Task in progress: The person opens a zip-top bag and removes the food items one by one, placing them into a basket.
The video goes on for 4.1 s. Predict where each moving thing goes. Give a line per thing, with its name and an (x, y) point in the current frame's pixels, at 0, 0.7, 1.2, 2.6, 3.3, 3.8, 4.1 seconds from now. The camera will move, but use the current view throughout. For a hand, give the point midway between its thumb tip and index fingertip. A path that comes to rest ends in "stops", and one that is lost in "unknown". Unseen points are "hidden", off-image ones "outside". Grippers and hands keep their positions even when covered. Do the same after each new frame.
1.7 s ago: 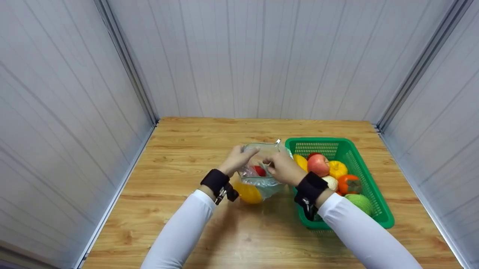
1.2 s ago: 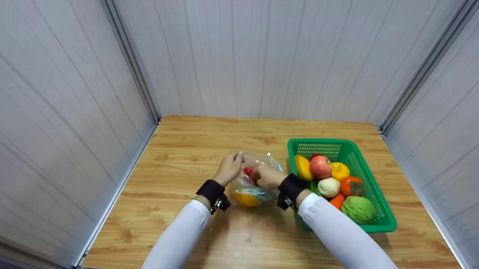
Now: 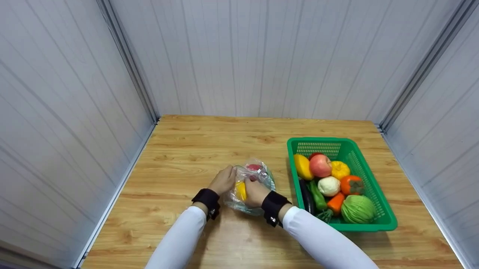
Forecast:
clear zip-top bag: (251, 187) (250, 185) (247, 186) (249, 182) (253, 181) (255, 180) (260, 177)
yellow mango: (242, 191) (242, 182) (250, 174) (307, 178) (309, 184) (310, 187) hidden
left hand: (234, 169) (231, 166) (229, 165) (231, 162) (241, 161) (244, 162) (249, 159)
right hand: (244, 191) (239, 183) (246, 170) (303, 176) (305, 182) (293, 170) (276, 169)

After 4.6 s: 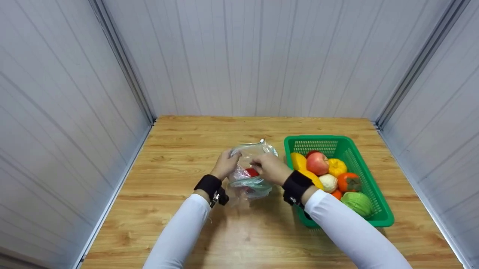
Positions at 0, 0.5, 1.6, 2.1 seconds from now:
clear zip-top bag: hidden (250, 176) (248, 187) (246, 188)

